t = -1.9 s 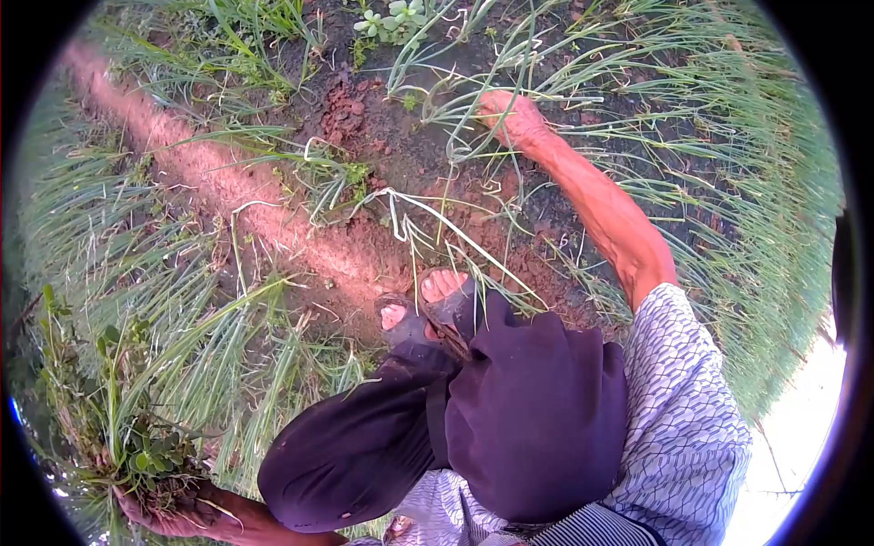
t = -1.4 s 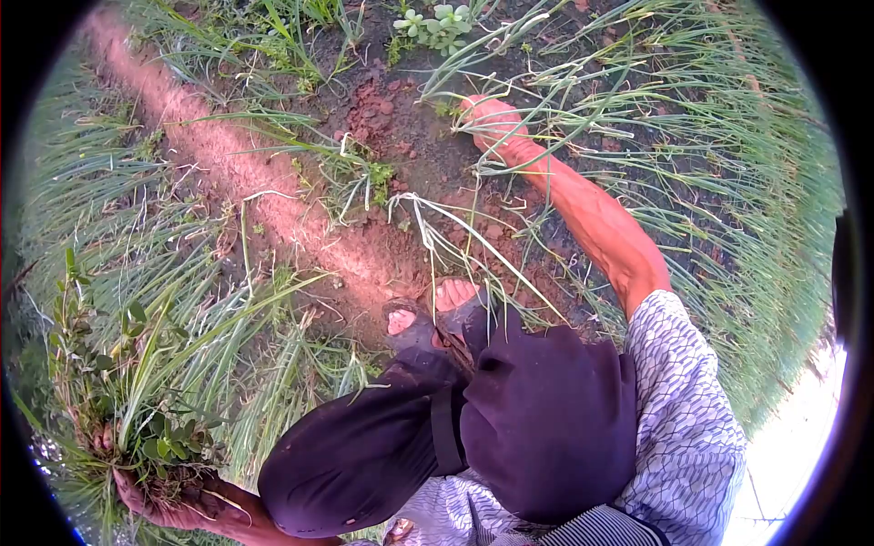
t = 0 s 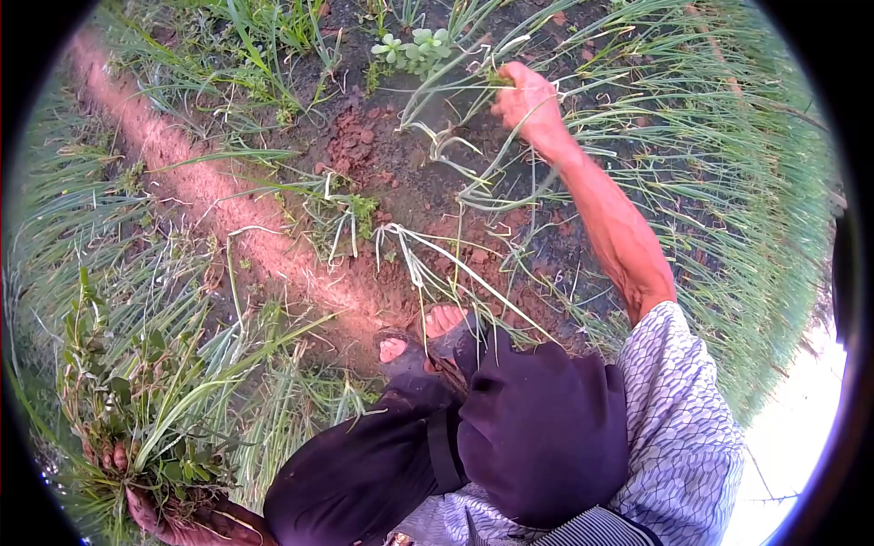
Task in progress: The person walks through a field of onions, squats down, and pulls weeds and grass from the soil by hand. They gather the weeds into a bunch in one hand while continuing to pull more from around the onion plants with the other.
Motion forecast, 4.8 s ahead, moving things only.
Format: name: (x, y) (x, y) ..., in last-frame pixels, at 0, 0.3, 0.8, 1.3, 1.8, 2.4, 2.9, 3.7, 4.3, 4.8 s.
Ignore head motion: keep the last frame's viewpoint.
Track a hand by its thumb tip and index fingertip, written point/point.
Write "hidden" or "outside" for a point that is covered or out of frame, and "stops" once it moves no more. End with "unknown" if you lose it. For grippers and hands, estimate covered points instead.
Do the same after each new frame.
broad-leaved green weed clump: (414, 51) (414, 51) (414, 51) (414, 51) (414, 51) (374, 51) (384, 41) (372, 40) (372, 16) (357, 12)
right hand: (500, 84)/(499, 78) (530, 52)/(529, 53) (551, 0)/(549, 3) (499, 85)/(508, 80) (499, 74)/(505, 71) (406, 78)/(406, 60) (401, 60)/(401, 58) (376, 68)/(385, 58) (387, 45)/(395, 37) (370, 28)/(373, 21)

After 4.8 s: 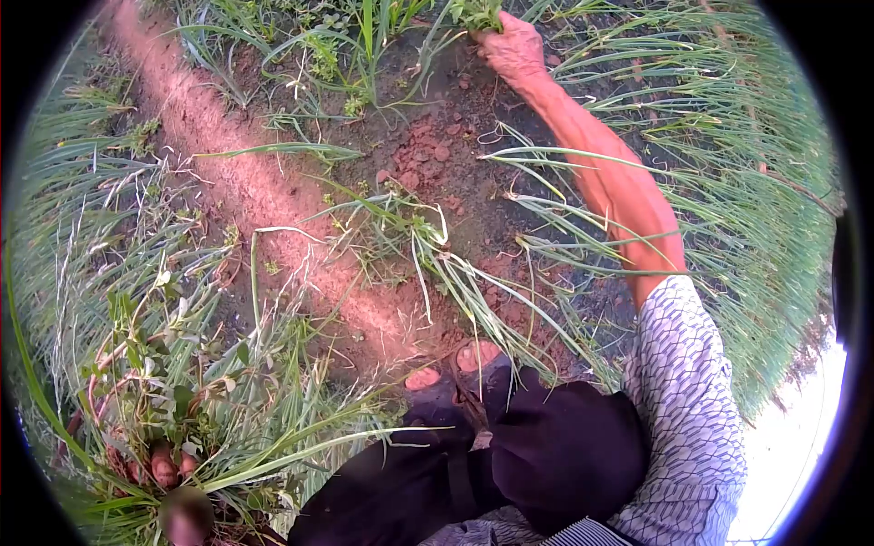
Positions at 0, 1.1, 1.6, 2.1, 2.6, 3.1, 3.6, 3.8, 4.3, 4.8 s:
broad-leaved green weed clump: (477, 14) (412, 56) (371, 79) (376, 72) (315, 100) (490, 37) (389, 6) outside outside outside
right hand: (476, 35)/(479, 27) (409, 94)/(415, 88) (382, 111)/(384, 95) (378, 103)/(387, 90) (363, 100)/(348, 92) (451, 69)/(440, 64) (401, 36)/(398, 19) (408, 18)/(414, 12) (375, 27)/(380, 14) (389, 4)/(405, 4)

